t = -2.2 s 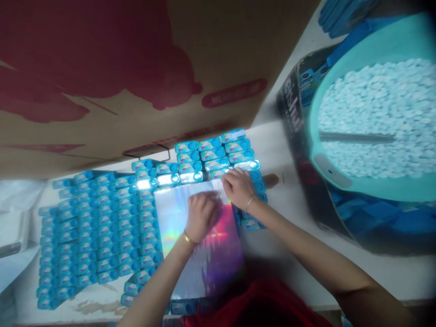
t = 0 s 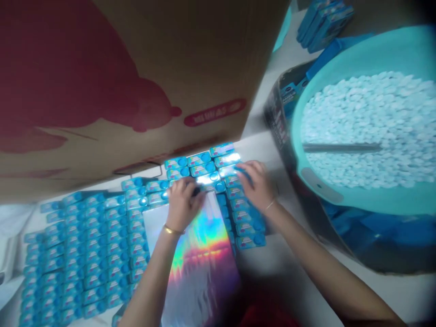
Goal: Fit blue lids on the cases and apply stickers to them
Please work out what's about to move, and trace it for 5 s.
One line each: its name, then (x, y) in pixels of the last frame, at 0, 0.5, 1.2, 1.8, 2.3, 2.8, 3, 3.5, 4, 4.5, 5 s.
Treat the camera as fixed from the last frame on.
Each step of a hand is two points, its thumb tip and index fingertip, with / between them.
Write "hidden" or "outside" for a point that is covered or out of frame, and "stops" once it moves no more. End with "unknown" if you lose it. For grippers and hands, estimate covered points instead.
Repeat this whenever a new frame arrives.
holographic sticker sheet: (194, 263) (189, 273) (186, 290) (193, 264) (193, 264) (193, 264) (192, 276) (192, 282) (191, 285) (190, 270) (190, 270)
holographic sticker strip: hidden hidden (198, 220) (238, 167) (235, 168) stops
holographic sticker strip: hidden hidden hidden hidden hidden hidden hidden hidden (184, 247) (240, 194) (243, 178)
left hand: (204, 192)/(204, 186) (196, 209)/(201, 203) (182, 228)/(177, 233) (228, 169)/(228, 173) (226, 172)/(224, 166) (216, 185)/(223, 173) (192, 204)/(189, 198) (190, 217)/(194, 211) (171, 255)/(167, 259) (226, 197)/(224, 201) (235, 181)/(235, 183)
right hand: (239, 174)/(233, 167) (205, 198)/(207, 204) (211, 213)/(205, 210) (250, 164)/(251, 170) (252, 164)/(247, 160) (259, 173)/(250, 163) (226, 191)/(220, 183) (199, 204)/(203, 208) (197, 217)/(196, 211) (254, 191)/(256, 199) (257, 175)/(257, 180)

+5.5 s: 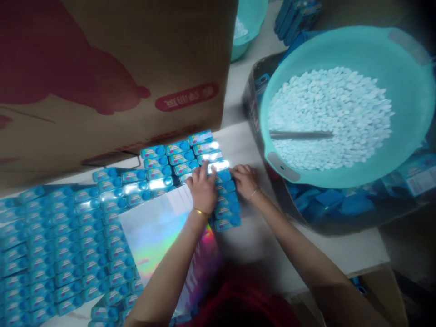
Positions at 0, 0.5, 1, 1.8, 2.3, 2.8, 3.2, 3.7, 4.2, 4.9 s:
holographic sticker sheet: (169, 253) (173, 260) (175, 258) (167, 256) (167, 256) (167, 256) (172, 261) (173, 262) (169, 259) (169, 259)
holographic sticker strip: hidden hidden hidden (219, 188) (224, 176) (223, 176) stops
holographic sticker strip: hidden hidden hidden hidden hidden hidden hidden hidden (174, 228) (232, 187)
left hand: (211, 181)/(218, 168) (160, 205)/(161, 198) (163, 208)/(166, 208) (206, 193)/(205, 198) (217, 178)/(216, 180) (212, 192)/(219, 180) (151, 211)/(155, 202) (157, 219)/(161, 213) (161, 233)/(157, 234) (221, 189)/(220, 193)
right hand: (236, 177)/(226, 171) (173, 200)/(172, 200) (170, 198)/(171, 199) (228, 187)/(231, 194) (234, 174)/(234, 178) (243, 183)/(233, 176) (170, 213)/(162, 212) (170, 212)/(162, 210) (183, 229)/(188, 232) (242, 185)/(243, 186)

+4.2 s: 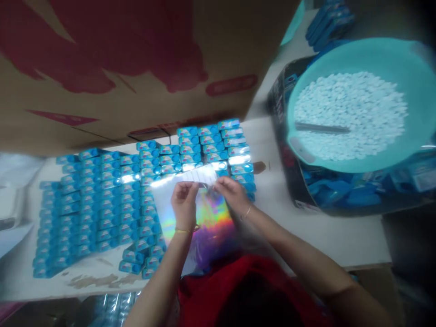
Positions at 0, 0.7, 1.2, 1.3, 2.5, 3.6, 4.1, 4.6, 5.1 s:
holographic sticker strip: (206, 185) (252, 164) (247, 165) (247, 165) (243, 168) stops
holographic sticker strip: hidden hidden hidden hidden hidden (192, 192) (252, 175) stops
left hand: (199, 184)/(194, 186) (244, 165)/(243, 168) (241, 167)/(239, 164) (240, 169)/(240, 163) (178, 182)/(178, 184) (182, 193)/(176, 196) (243, 177)/(241, 181) stops
right hand: (217, 183)/(216, 190) (263, 162)/(263, 164) (258, 165)/(256, 161) (261, 167)/(256, 160) (185, 182)/(183, 177) (201, 190)/(202, 193) (262, 173)/(263, 177) (261, 177)/(261, 178) (264, 177)/(264, 182)

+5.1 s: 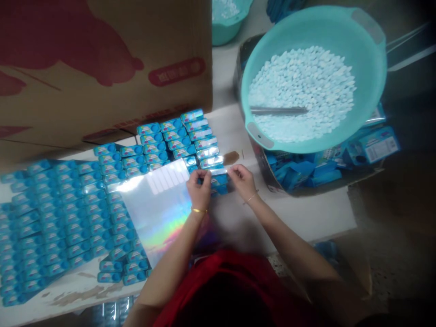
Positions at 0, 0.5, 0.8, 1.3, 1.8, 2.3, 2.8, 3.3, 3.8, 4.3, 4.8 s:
holographic sticker strip: hidden hidden hidden hidden hidden hidden hidden (143, 214) (215, 187) (223, 184) (224, 179)
left hand: (210, 172)/(208, 176) (212, 172)/(210, 173) (209, 178)/(212, 170) (141, 186)/(137, 177) (140, 185)/(138, 178) (137, 190)/(144, 184) (140, 212)/(143, 208) (129, 220)/(128, 222) (204, 189)/(201, 192) (215, 181)/(215, 179) (215, 181)/(215, 184)
right hand: (228, 170)/(231, 175) (229, 168)/(230, 172) (233, 172)/(225, 166) (176, 176)/(172, 171) (142, 178)/(145, 178) (141, 180)/(146, 183) (143, 178)/(148, 181) (150, 217)/(161, 208) (224, 185)/(227, 188) (232, 182)/(235, 184) (231, 178)/(234, 180)

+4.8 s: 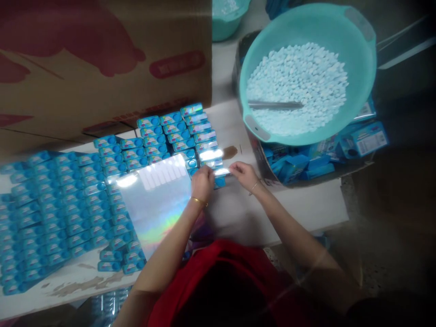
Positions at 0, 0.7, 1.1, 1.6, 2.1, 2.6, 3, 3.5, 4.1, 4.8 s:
holographic sticker sheet: (162, 207) (162, 207) (168, 212) (174, 213) (178, 212) (180, 212) (174, 214) (163, 211) stops
holographic sticker strip: hidden hidden hidden hidden hidden hidden (115, 213) (194, 201) (221, 183) (220, 177)
left hand: (213, 173)/(212, 176) (209, 184)/(215, 174) (139, 178)/(139, 170) (128, 182)/(133, 178) (134, 196)/(137, 184) (139, 197)/(141, 189) (102, 221)/(100, 225) (185, 201)/(182, 205) (212, 186)/(211, 188) (219, 194)/(216, 173)
right hand: (228, 169)/(231, 173) (232, 181)/(224, 172) (196, 172)/(191, 166) (133, 176)/(138, 179) (134, 176)/(140, 179) (136, 177)/(141, 179) (120, 187)/(124, 179) (202, 197)/(206, 202) (229, 182)/(230, 186) (232, 172)/(229, 159)

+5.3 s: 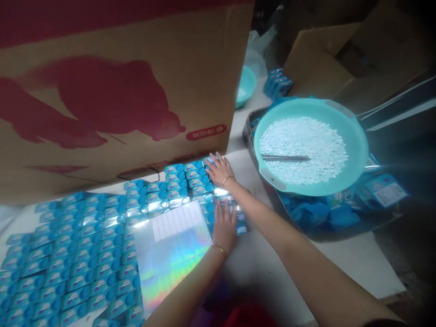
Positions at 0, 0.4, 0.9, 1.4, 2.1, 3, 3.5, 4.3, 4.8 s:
holographic sticker sheet: (176, 257) (176, 257) (176, 257) (187, 271) (196, 264) (189, 260) (189, 260) (189, 260) (192, 268)
row of blue cases: (224, 192) (235, 192) (249, 190) (257, 189) stops
holographic sticker strip: hidden hidden hidden hidden hidden (183, 203) (197, 165) (194, 168) (194, 168)
left hand: (233, 224)/(236, 207) (244, 221)/(248, 205) (269, 234)/(270, 211) (145, 229)/(145, 222) (158, 226)/(164, 220) (173, 200)/(171, 203) (188, 166)/(189, 169) (179, 177)/(185, 169) (147, 223)/(149, 225)
right hand: (206, 170)/(205, 160) (219, 170)/(217, 159) (228, 180)/(229, 162) (194, 216)/(191, 199) (166, 215)/(169, 220) (190, 195)/(193, 201) (205, 162)/(205, 167) (213, 172)/(207, 169) (155, 221)/(157, 221)

